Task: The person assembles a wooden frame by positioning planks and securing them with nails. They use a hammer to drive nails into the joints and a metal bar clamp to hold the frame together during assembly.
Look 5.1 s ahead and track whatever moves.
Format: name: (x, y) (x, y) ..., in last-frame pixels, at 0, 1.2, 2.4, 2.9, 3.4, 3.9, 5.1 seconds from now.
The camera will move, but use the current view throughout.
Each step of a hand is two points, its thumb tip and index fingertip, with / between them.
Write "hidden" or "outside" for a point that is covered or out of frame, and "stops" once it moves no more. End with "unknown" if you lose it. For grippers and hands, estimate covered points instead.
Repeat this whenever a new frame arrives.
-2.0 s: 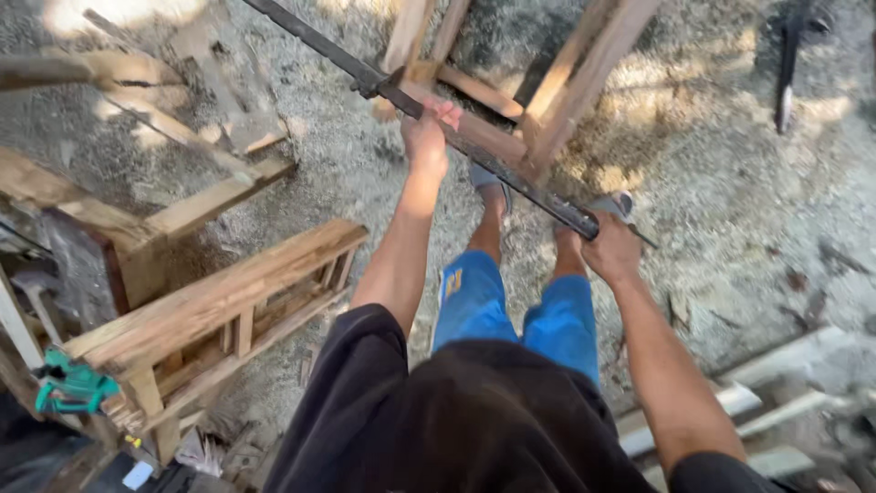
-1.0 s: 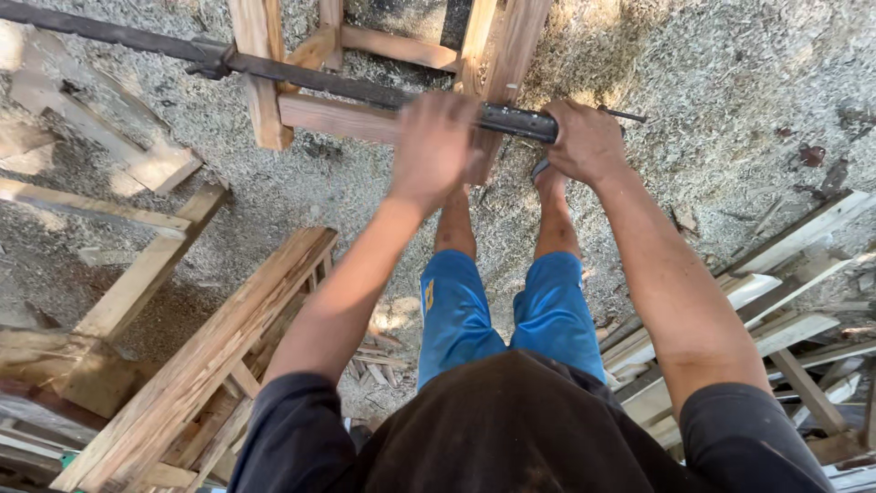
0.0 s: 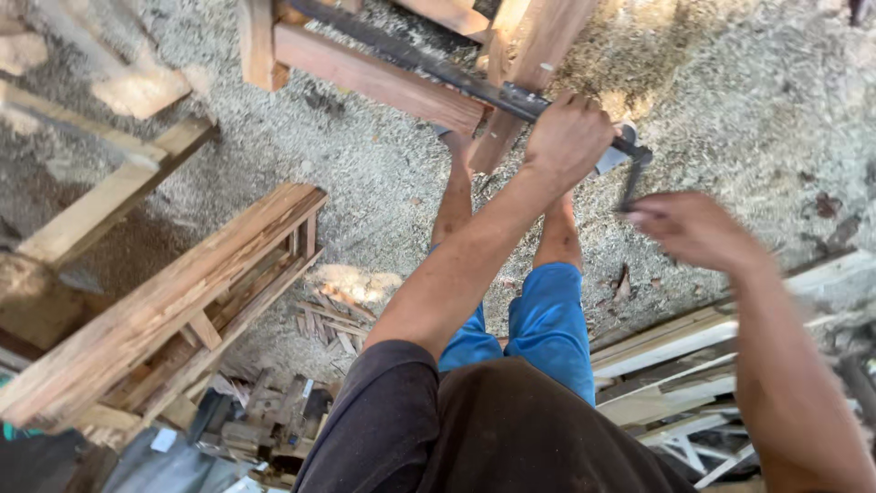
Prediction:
long metal bar clamp: (404, 58) (381, 50) (390, 71) (425, 48) (465, 66) (446, 63) (571, 82)
left hand: (603, 135)/(590, 130) (588, 133)/(584, 123) (596, 128)/(589, 120) (599, 125)/(592, 126) (597, 118)/(587, 120) (580, 128)/(576, 118) (621, 99)/(620, 106)
right hand: (632, 215)/(628, 206) (618, 215)/(627, 225) (622, 157)/(628, 157) (648, 185)/(677, 145) (646, 115)/(638, 98) (685, 140)/(681, 136) (638, 185)/(641, 182)

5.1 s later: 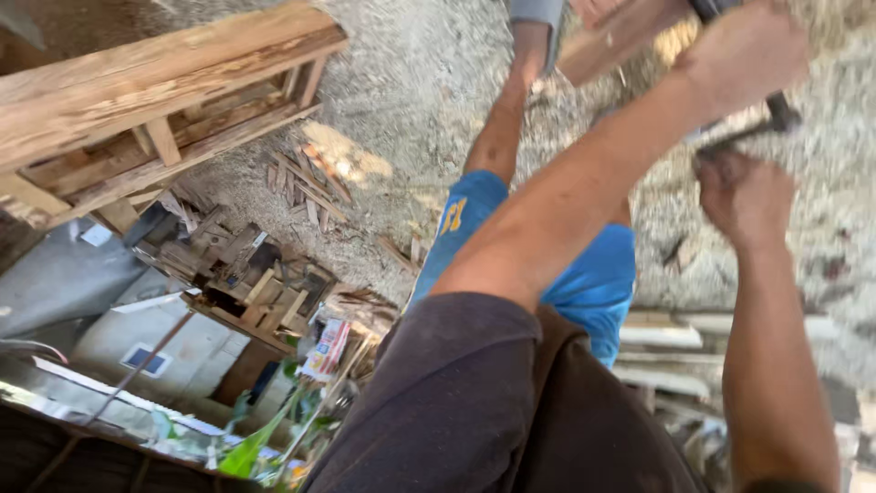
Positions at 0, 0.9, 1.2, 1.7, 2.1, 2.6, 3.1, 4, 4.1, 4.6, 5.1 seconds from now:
long metal bar clamp: (719, 11) (703, 14) (697, 15) outside outside outside outside outside outside outside outside
left hand: (768, 61)/(761, 69) (731, 83)/(734, 64) (722, 83)/(721, 70) (708, 93)/(710, 74) (704, 91)/(710, 76) (685, 105)/(703, 73) (705, 94)/(713, 72) (732, 100)/(742, 76) (733, 105)/(740, 77) (732, 108)/(734, 85) (605, 170)/(616, 149)
right hand: (711, 172)/(715, 169) (746, 182)/(762, 192) (838, 87)/(865, 67) (668, 132)/(691, 132) (710, 171)/(764, 126) (795, 99)/(788, 118) (795, 58)/(873, 23) (732, 118)/(774, 79) (740, 115)/(774, 82) (732, 114)/(723, 113) (730, 192)/(709, 204)

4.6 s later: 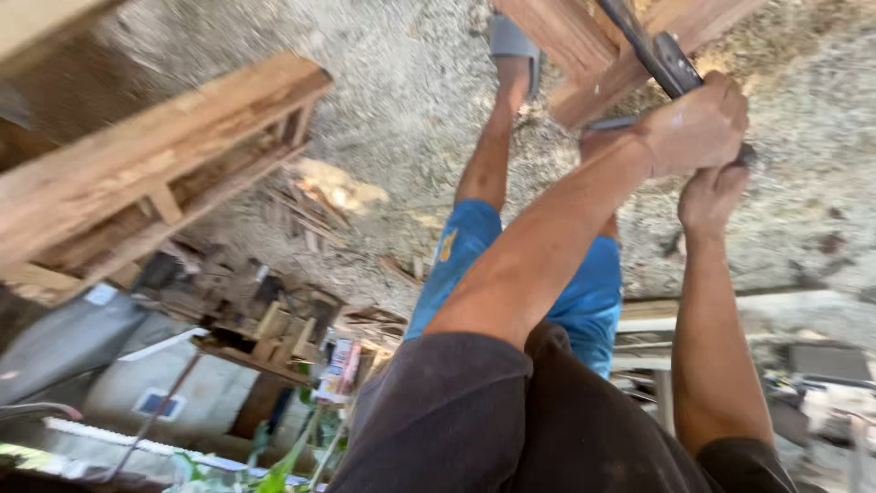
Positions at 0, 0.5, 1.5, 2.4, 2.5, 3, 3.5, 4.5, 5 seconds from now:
long metal bar clamp: (630, 27) outside stops
left hand: (716, 129)/(715, 107) (602, 198)/(610, 177) (438, 74)/(469, 43) outside outside outside outside outside unknown
right hand: (716, 133)/(708, 128) (724, 203)/(705, 212) outside outside outside outside outside outside outside

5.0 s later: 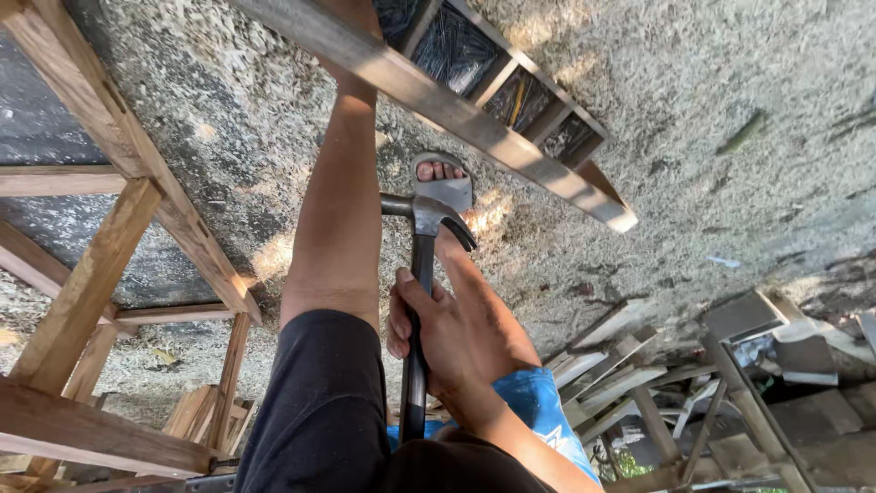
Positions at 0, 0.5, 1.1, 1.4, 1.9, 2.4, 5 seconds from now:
black-handled claw hammer: (423, 281) (411, 293) (345, 289) (327, 318) (375, 398) outside (240, 381)
small metal nail: hidden hidden (324, 328) (331, 381) (340, 460) hidden hidden
right hand: (403, 272)/(399, 304) (394, 272)/(392, 292) (321, 326)/(330, 321) (315, 353)/(329, 346) (362, 430)/(379, 426) outside (262, 427)/(260, 412)

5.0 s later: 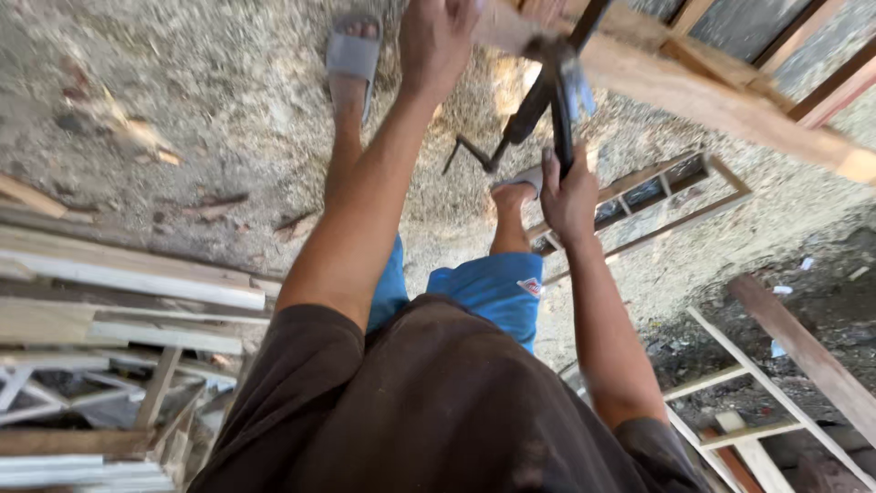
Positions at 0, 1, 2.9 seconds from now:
black-handled claw hammer: (563, 110) (675, 65) outside
right hand: (547, 154)/(559, 154) (654, 120)/(647, 131) outside

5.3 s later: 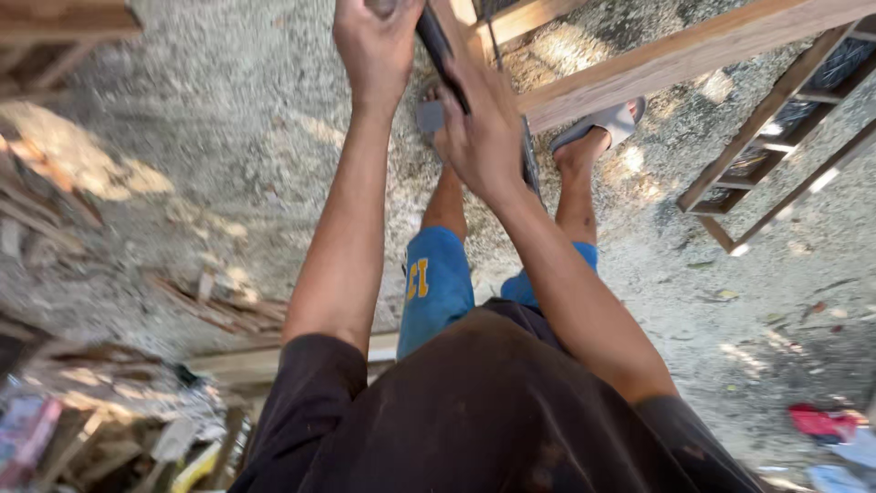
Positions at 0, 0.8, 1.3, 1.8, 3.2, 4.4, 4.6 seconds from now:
long metal bar clamp: (495, 55) outside outside outside outside (531, 14) (541, 11)
black-handled claw hammer: (431, 38) outside stops
left hand: outside (515, 187)/(507, 175) (509, 185)/(508, 171) (500, 188)/(497, 176) (510, 150)/(508, 145) (527, 138)/(535, 134) (525, 138)/(531, 132)
right hand: (458, 106)/(461, 71) (520, 168)/(494, 198) (556, 196)/(555, 192) (551, 207)/(552, 207) (507, 256)/(532, 204) (569, 271)/(557, 271) (554, 275)/(542, 276)

